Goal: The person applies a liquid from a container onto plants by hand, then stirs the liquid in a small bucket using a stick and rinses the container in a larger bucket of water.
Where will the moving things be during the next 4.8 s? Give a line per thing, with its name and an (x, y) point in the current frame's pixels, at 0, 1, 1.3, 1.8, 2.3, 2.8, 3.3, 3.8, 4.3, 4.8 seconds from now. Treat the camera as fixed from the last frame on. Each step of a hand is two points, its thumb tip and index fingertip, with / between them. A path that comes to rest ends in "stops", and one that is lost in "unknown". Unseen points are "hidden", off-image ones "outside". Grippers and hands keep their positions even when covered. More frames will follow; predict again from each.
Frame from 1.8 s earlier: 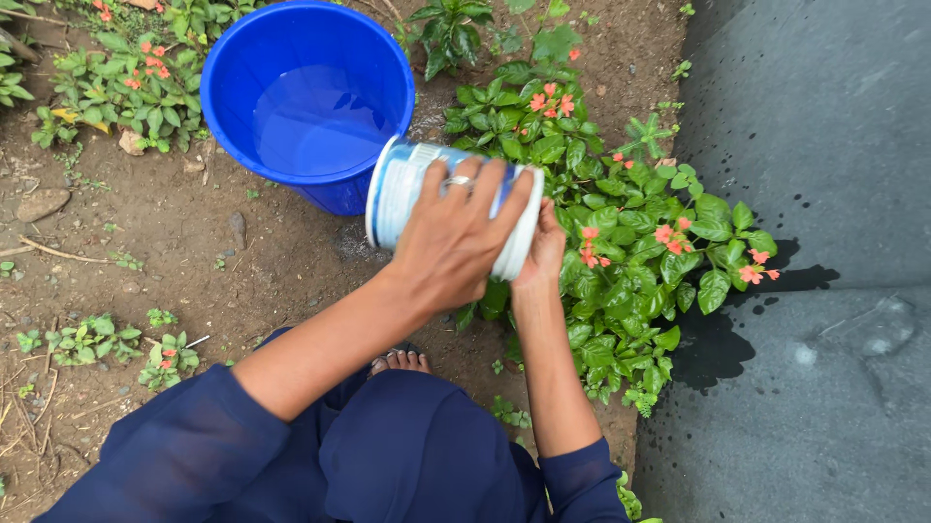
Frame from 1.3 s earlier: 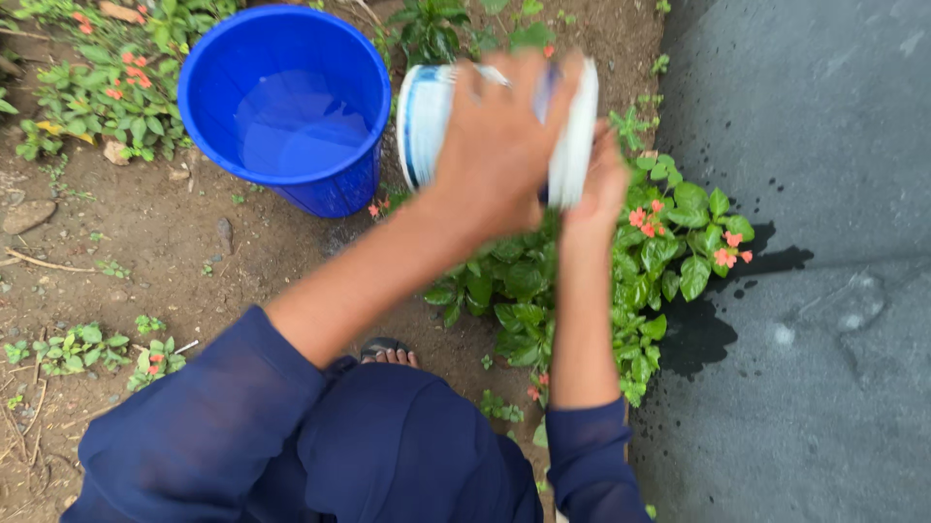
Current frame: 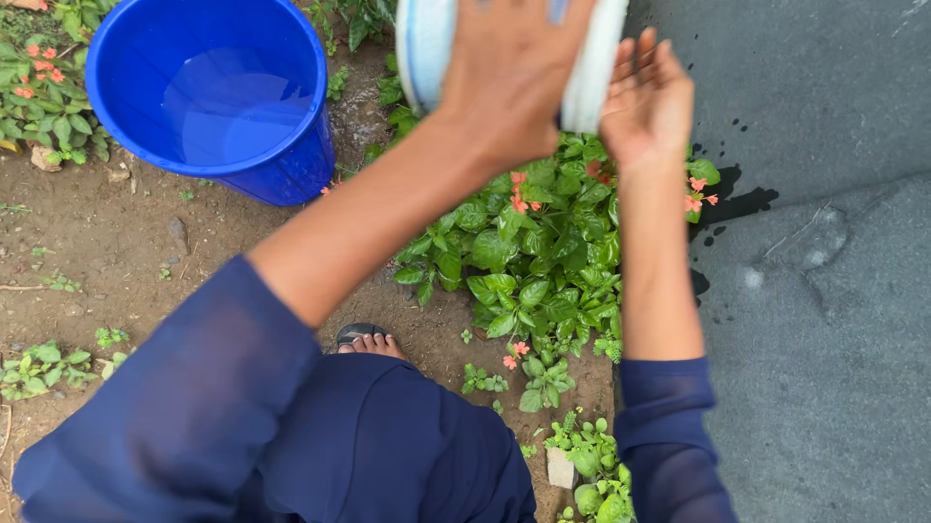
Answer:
white and blue plastic paint tub: (509, 51) (659, 47) (445, 45) (317, 91) (310, 119) (302, 122) (277, 121) (183, 55) (158, 65) (190, 101)
left hand: (544, 99)/outside (662, 73)/(709, 25) (462, 78)/(482, 47) (356, 156)/(360, 43) (346, 185)/(366, 81) (341, 181)/(359, 83) (339, 188)/(331, 74) (236, 107)/(83, 19) (218, 122)/(83, 2) (264, 159)/(186, 72)
right hand: (662, 42)/(643, 36) (719, 135)/(727, 137) (722, 194)/(724, 197) (728, 50)/(717, 64) (789, 0)/(801, 7) (722, 138)/(711, 141) (687, 78)/(675, 73) (447, 64)/(433, 50) (230, 126)/(214, 103) (241, 84)/(244, 80)

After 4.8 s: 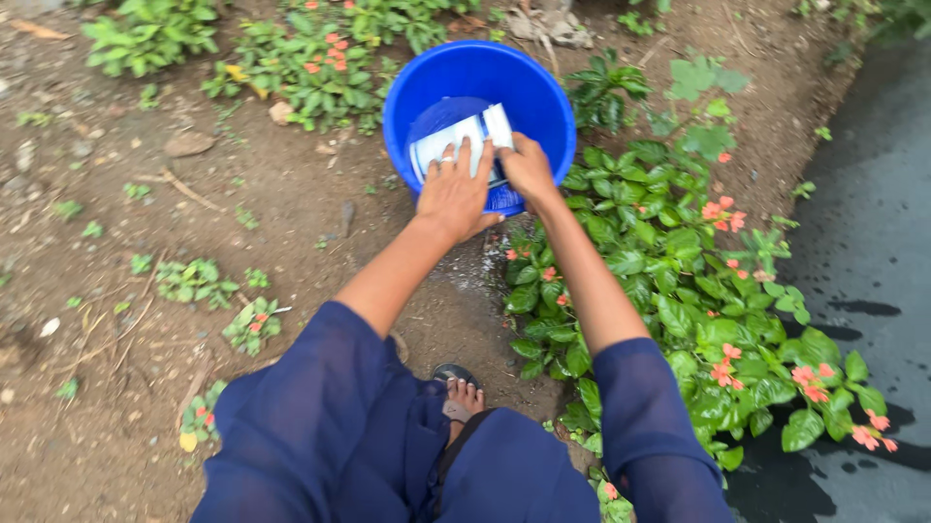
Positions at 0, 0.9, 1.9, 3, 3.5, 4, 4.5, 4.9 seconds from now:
white and blue plastic paint tub: (461, 148) (459, 141) (462, 155) (494, 161) (479, 154) (475, 155) (470, 152) (470, 144)
left hand: (499, 221)/(485, 134) (470, 226)/(475, 145) (463, 224)/(471, 169) (466, 227)/(469, 175) (464, 222)/(463, 171) (462, 212)/(460, 177) (521, 468)/(494, 420) outside
right hand: (500, 147)/(499, 143) (478, 145)/(510, 147) (476, 162)/(503, 159) (476, 181)/(486, 154) (472, 180)/(484, 175) (484, 183)/(484, 182) (464, 190)/(469, 169) (463, 180)/(474, 160)

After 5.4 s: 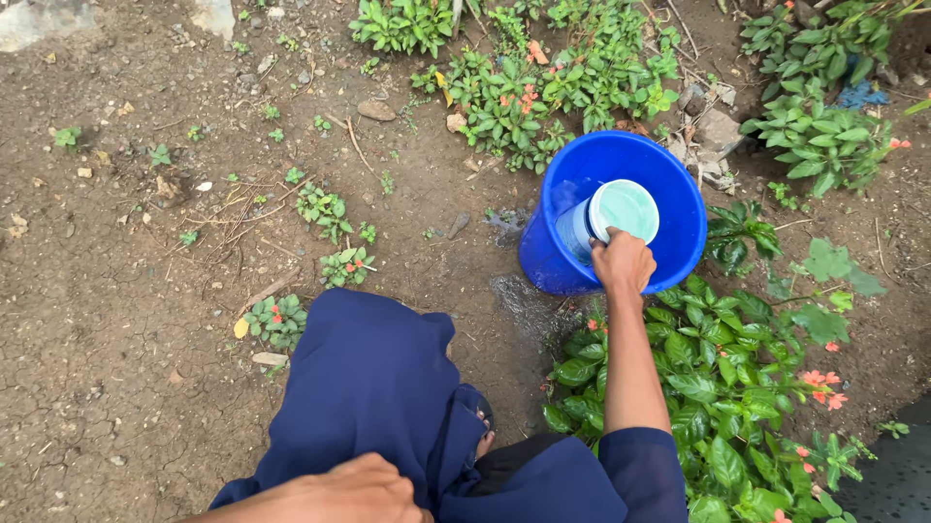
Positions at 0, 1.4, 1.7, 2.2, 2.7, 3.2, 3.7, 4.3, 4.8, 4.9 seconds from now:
white and blue plastic paint tub: (612, 218) (612, 211) (613, 209) (708, 130) (865, 88) (818, 168) (710, 297) (797, 251) outside outside
phone in black flip case: hidden (561, 334) (554, 324) (550, 331) (540, 437) outside outside outside stops
left hand: outside (540, 315)/(560, 354) (535, 328)/(538, 324) (526, 292)/(511, 314) (537, 427)/(537, 381) outside outside outside (588, 314)/(575, 291) (634, 304)/(618, 277)
right hand: (592, 241)/(609, 229) (595, 234)/(607, 234) (596, 236)/(607, 229) (693, 183)/(701, 162) (847, 169)/(867, 129) (815, 222)/(812, 186) (712, 325)/(715, 318) (793, 307)/(781, 278) outside outside

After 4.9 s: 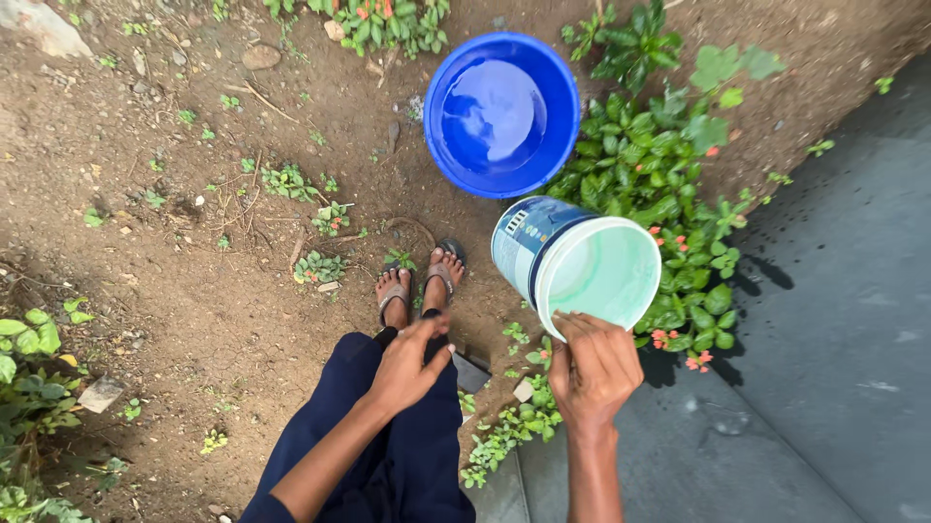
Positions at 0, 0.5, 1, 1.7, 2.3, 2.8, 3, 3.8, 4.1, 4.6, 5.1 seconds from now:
white and blue plastic paint tub: (577, 269) (672, 292) (673, 197) outside outside outside outside outside outside outside outside
left hand: (447, 350)/(445, 324) (514, 369)/(515, 327) (360, 342)/(378, 309) (241, 240)/(266, 219) (310, 31)/(334, 31) outside outside outside outside unknown
right hand: (560, 333)/(557, 321) (647, 368)/(650, 353) (629, 280)/(645, 258) (638, 64)/(678, 10) outside outside outside outside outside unknown

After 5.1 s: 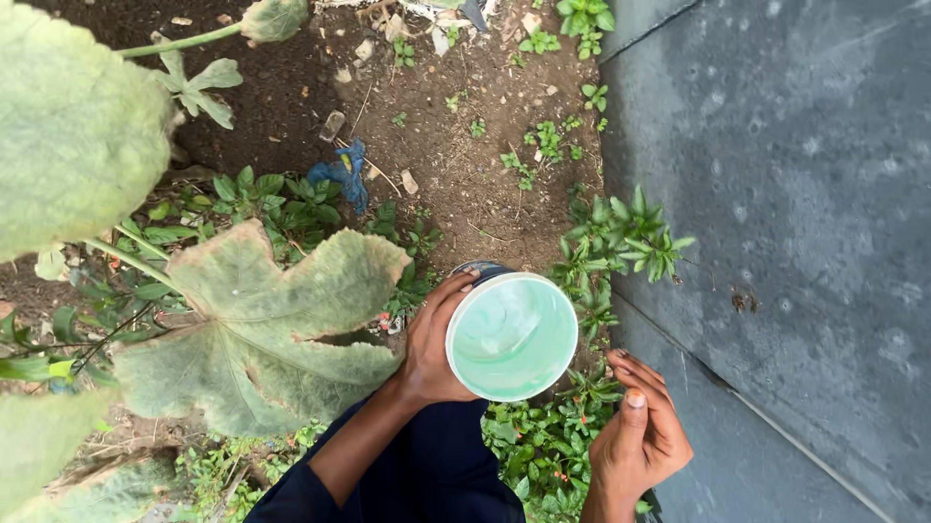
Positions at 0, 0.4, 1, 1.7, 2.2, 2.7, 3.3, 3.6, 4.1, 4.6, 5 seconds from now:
white and blue plastic paint tub: (506, 330) (513, 281) (605, 99) outside outside outside outside outside outside outside outside
left hand: (509, 369)/(468, 286) (516, 315)/(469, 234) (609, 159)/(565, 47) (642, 3)/outside outside outside outside outside outside outside outside
right hand: (633, 386)/(622, 372) (690, 312)/(665, 302) (738, 20)/(730, 23) outside outside outside outside outside outside outside outside

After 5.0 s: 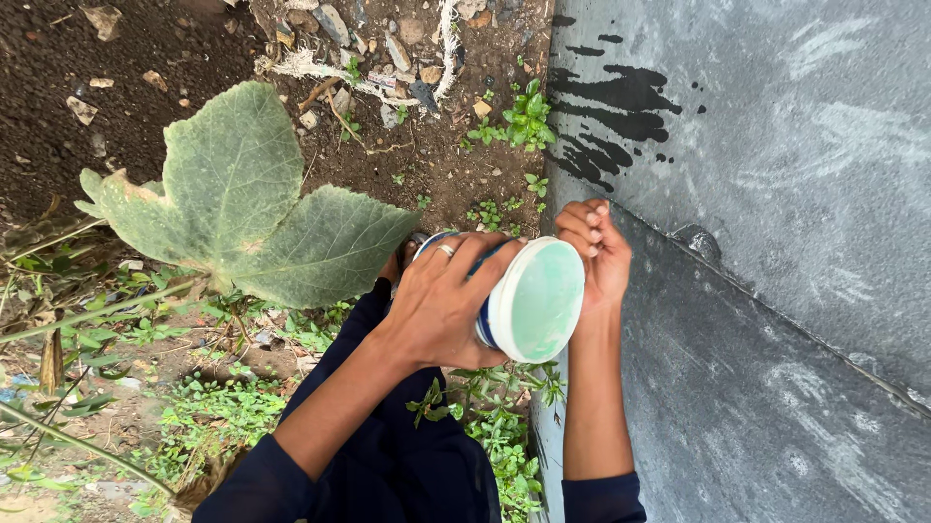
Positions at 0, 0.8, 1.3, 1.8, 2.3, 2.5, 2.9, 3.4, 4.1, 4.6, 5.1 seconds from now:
white and blue plastic paint tub: (502, 295) (493, 319) (502, 300) (503, 296) (500, 306) (498, 315) (498, 314) (503, 314) (513, 302) (483, 319) (471, 319)
left hand: (505, 353)/(519, 241) (504, 374)/(511, 271) (510, 358)/(520, 248) (516, 355)/(532, 248) (505, 357)/(510, 261) (505, 367)/(505, 264) (507, 369)/(507, 264) (513, 371)/(516, 266) (525, 359)/(537, 249) (484, 372)/(500, 276) (471, 375)/(491, 279)
right hand: (607, 209)/(609, 210) (680, 97)/(670, 82) (672, 201)/(653, 208) (612, 220)/(615, 221) (679, 113)/(673, 120) (647, 94)/(634, 94) (652, 105)/(644, 87) (665, 177)/(653, 165) (618, 220)/(618, 225) (614, 90)/(600, 99) (589, 125)/(574, 117)

